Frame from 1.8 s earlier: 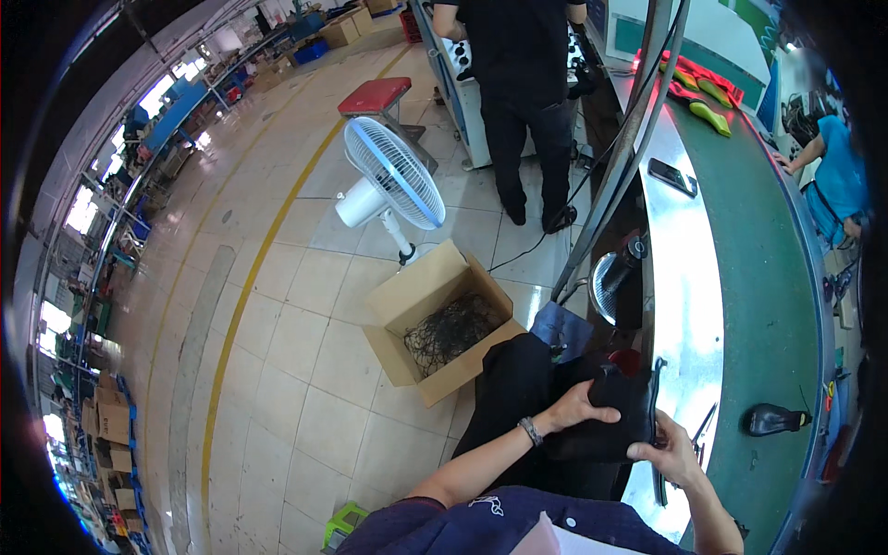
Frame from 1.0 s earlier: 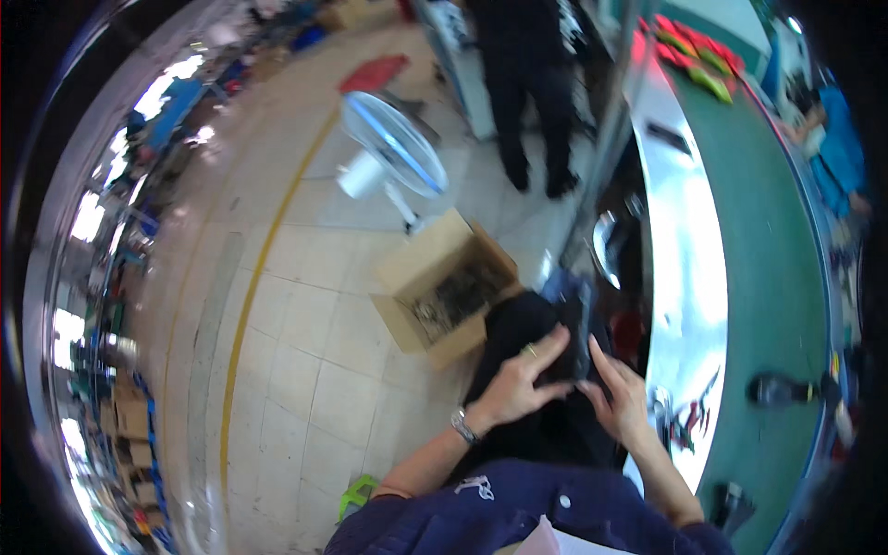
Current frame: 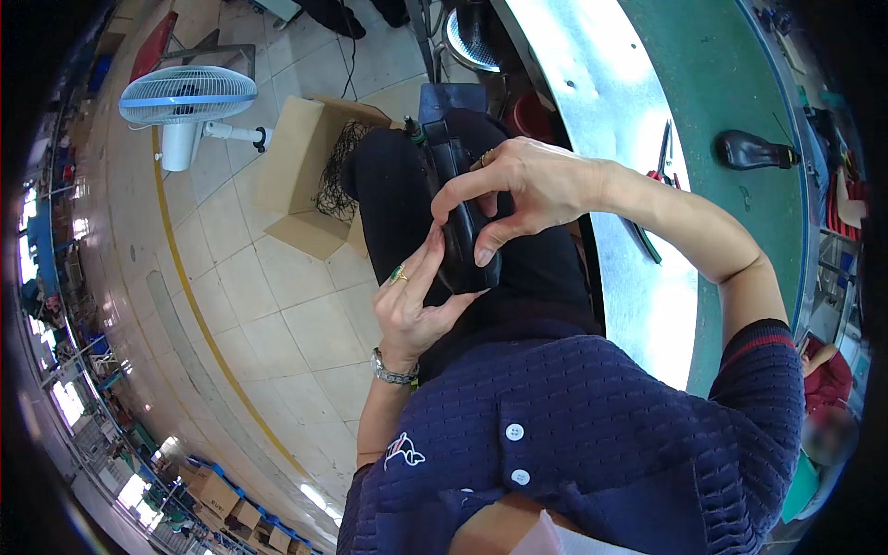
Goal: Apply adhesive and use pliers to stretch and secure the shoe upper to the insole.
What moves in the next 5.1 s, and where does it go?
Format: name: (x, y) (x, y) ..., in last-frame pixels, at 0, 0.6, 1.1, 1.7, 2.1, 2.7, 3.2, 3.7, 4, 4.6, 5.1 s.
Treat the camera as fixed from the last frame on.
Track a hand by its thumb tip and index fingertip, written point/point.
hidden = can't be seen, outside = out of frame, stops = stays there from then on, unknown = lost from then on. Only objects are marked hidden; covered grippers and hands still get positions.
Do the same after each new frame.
black leather ankle boot with white insole: (461, 215) (454, 178) (477, 156) (503, 124) (511, 126) (539, 122) (535, 124) (540, 191) (556, 189) (549, 184) (526, 185)
thin black cord: hidden hidden hidden (464, 95) (476, 98) (511, 99) hidden hidden hidden hidden hidden
left hand: (475, 284)/(442, 231) (473, 240)/(437, 183) (491, 252)/(456, 156) (500, 133)/(488, 117) (528, 139)/(503, 115) (562, 138)/(503, 106) (535, 204)/(506, 130) (536, 216)/(492, 157) (567, 212)/(525, 154) (553, 204)/(516, 150) (523, 204)/(522, 147)
right hand: (489, 264)/(445, 220) (476, 247)/(462, 161) (513, 184)/(507, 134) (549, 163)/(565, 125) (575, 165)/(579, 140) (605, 142)/(601, 149) (608, 155)/(569, 126) (584, 220)/(565, 192) (597, 219)/(588, 205) (584, 214)/(579, 189) (554, 240)/(565, 182)

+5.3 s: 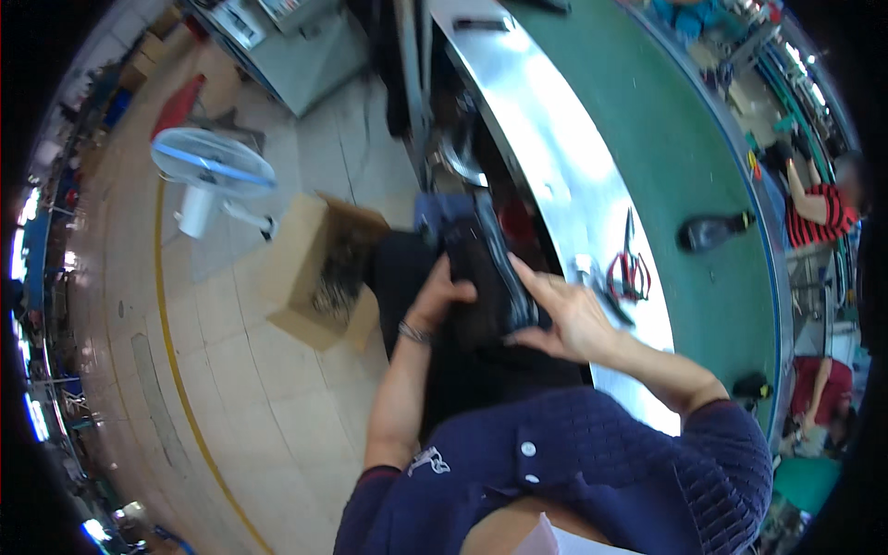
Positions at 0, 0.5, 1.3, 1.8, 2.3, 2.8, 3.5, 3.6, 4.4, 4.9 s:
black leather ankle boot with white insole: (486, 277) (468, 293) (473, 276) (470, 293) (401, 275) (428, 283) (457, 268) stops
green-handled lasting pliers: (601, 286) (601, 286) (601, 286) (601, 286) (604, 277) (616, 280) (443, 204) (444, 201) (453, 215) (452, 210)
thin black cord: hidden hidden hidden hidden (374, 299) (414, 243) (439, 244) stops
left hand: (480, 293)/(480, 245) (483, 354)/(455, 298) (500, 350)/(469, 313) (485, 353)/(437, 297) (355, 288)/(375, 267) (403, 226)/(427, 239) (412, 214)/(410, 205) (413, 215)/(411, 206) (416, 231)/(407, 210) (418, 247)/(417, 209)
right hand: (515, 342)/(517, 255) (507, 343)/(475, 284) (481, 326)/(471, 305) (491, 306)/(475, 254) (589, 288)/(593, 262) (613, 289)/(615, 275) (472, 225)/(459, 200) (474, 222)/(459, 195) (485, 253)/(464, 207) (498, 241)/(466, 201)

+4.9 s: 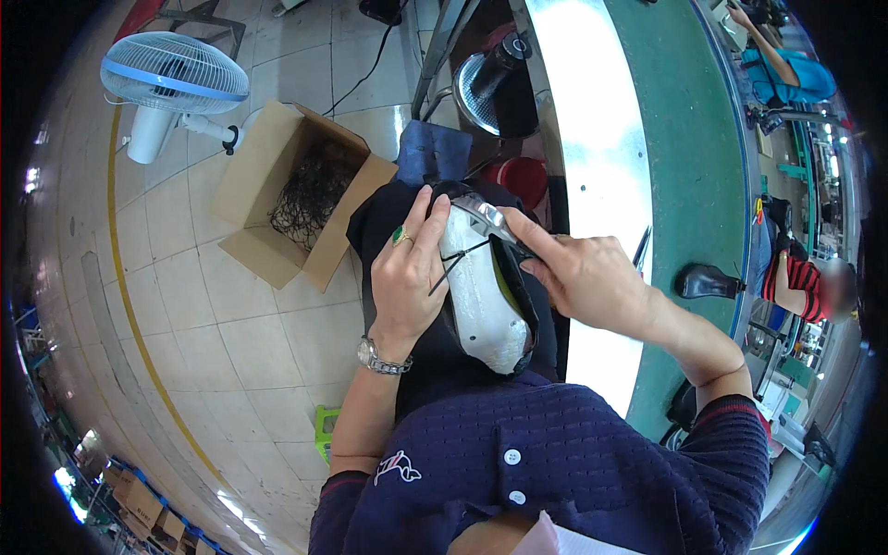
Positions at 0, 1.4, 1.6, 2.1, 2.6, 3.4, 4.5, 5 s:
black leather ankle boot with white insole: (483, 284) (479, 286) (488, 283) (473, 288) (486, 284) (476, 286) (465, 279) (465, 258)
green-handled lasting pliers: (506, 234) (491, 223) (504, 212) (483, 212) (500, 214) (479, 212) (493, 233) (608, 204)
thin black cord: (463, 253) (451, 243) (463, 238) (448, 243) (467, 238) (446, 238) (430, 227) (456, 298)
left hand: (433, 239)/(445, 196) (422, 224)/(439, 198) (424, 222)/(443, 194) (421, 221)/(439, 196) (429, 229)/(446, 195) (420, 210)/(400, 194) (456, 272)/(447, 243) (476, 334)/(443, 258)
right hand: (536, 266)/(511, 204) (513, 239)/(488, 166) (510, 227)/(494, 162) (512, 222)/(481, 151) (512, 233)/(501, 164) (497, 215)/(454, 155) (484, 211)/(443, 162) (607, 205)/(601, 194)

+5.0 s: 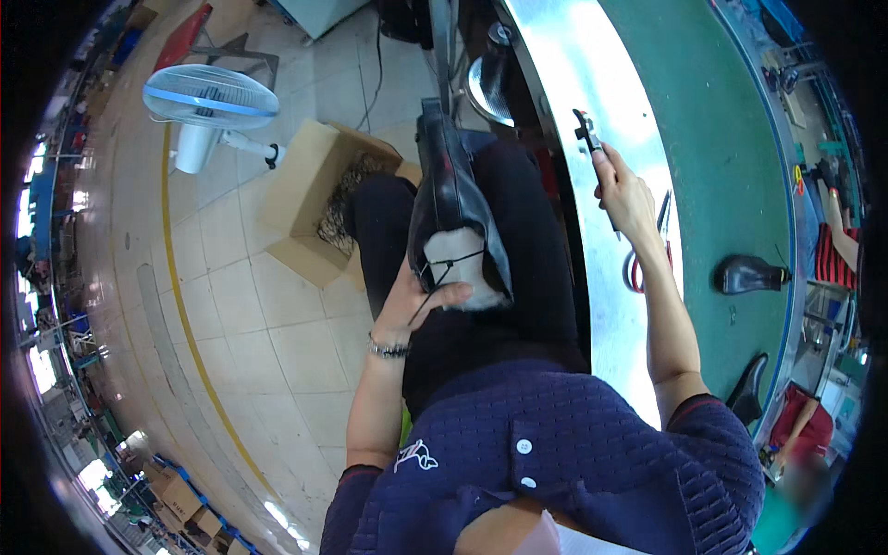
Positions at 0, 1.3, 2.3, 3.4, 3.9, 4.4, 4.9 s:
black leather ankle boot with white insole: (455, 222) (455, 296) (445, 279) (441, 258) (456, 267) (452, 286) (449, 262)
green-handled lasting pliers: (597, 153) (516, 327) (508, 321) (604, 178) (615, 196) stops
left hand: (467, 295)/(439, 228) (464, 249)/(449, 241) (426, 229)/(435, 235) (400, 209)/(413, 231) (433, 232)/(437, 229) (433, 247)/(430, 247) (422, 222)/(428, 233)
right hand: (597, 154)/(597, 150) (493, 336)/(558, 350) (481, 306)/(539, 346) (602, 188)/(604, 177) (497, 295)/(491, 249) (468, 330)/(494, 299) (463, 329)/(484, 264)

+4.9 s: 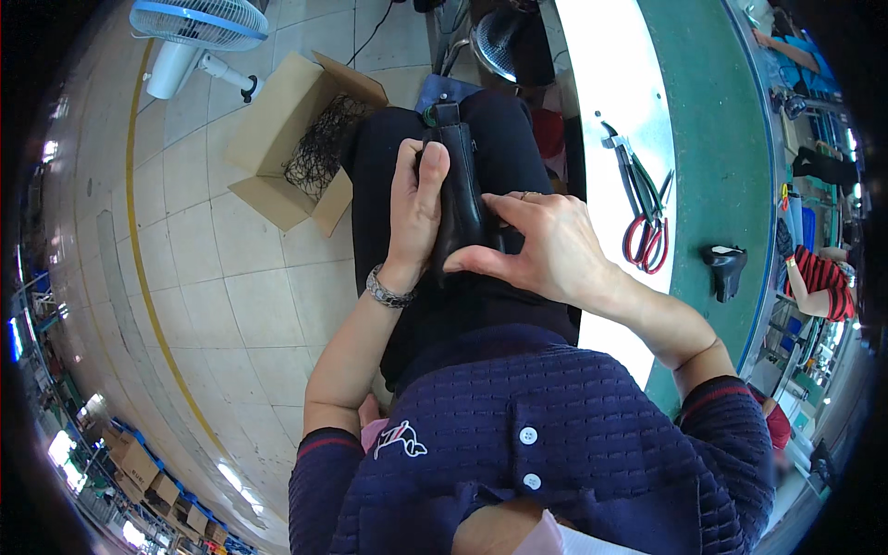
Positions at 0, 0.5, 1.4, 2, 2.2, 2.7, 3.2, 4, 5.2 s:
black leather ankle boot with white insole: (459, 197) (457, 195) (473, 215) (461, 158) (469, 160) (456, 174) (458, 171) (458, 156) (436, 159)
red-handled scissors: (652, 226) (652, 226) (652, 226) (652, 226) (652, 226) (652, 226) (649, 232) (543, 202) (645, 96)
thin black cord: hidden hidden hidden hidden (456, 152) (428, 128) (435, 124) (438, 111) (237, 40)
left hand: (437, 147)/(436, 163) (415, 136)/(433, 163) (472, 207)/(446, 154) (412, 138)/(423, 107) (421, 163)/(434, 107) (445, 140)/(448, 139) (443, 53)/(444, 60) (456, 129)/(393, 73) (179, 90)/(187, 81)
right hand: (467, 276)/(495, 206) (478, 279)/(485, 192) (483, 277)/(504, 230) (479, 234)/(499, 145) (476, 93)/(489, 65) (621, 160)/(626, 154) (638, 252)/(654, 248) (589, 220)/(522, 273) (628, 139)/(639, 131)

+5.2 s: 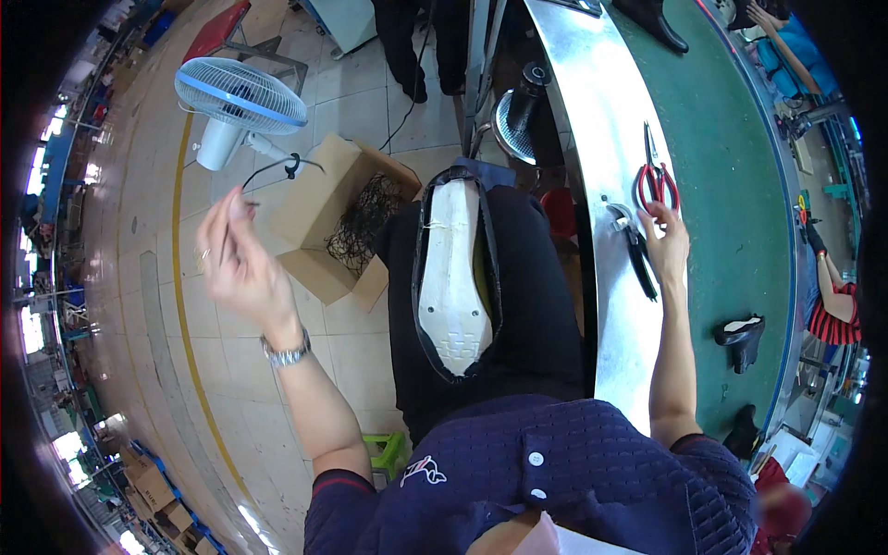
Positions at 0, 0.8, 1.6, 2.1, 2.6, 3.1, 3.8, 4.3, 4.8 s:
black leather ankle boot with white insole: (455, 275) (463, 270) (470, 268) (480, 273) (474, 275) (475, 269) (523, 236) (551, 177) (531, 192)
green-handled lasting pliers: (633, 244) (549, 202) (510, 175) (470, 326) (478, 331) (442, 333) (606, 265) (637, 273) (619, 193)
left hand: (235, 205)/(240, 195) (449, 190)/(445, 172) (464, 274)/(432, 224) (443, 326)/(438, 304) (426, 300)/(446, 265) (467, 316)/(438, 267) (527, 292)/(514, 239) (575, 139)/(560, 131) (559, 234)/(546, 132)
right hand: (641, 218)/(652, 206) (553, 213)/(553, 171) (518, 216)/(513, 159) (533, 344)/(467, 304) (538, 336)/(469, 311) (529, 342)/(446, 305) (601, 303)/(601, 236) (624, 289)/(632, 246) (608, 208)/(594, 165)

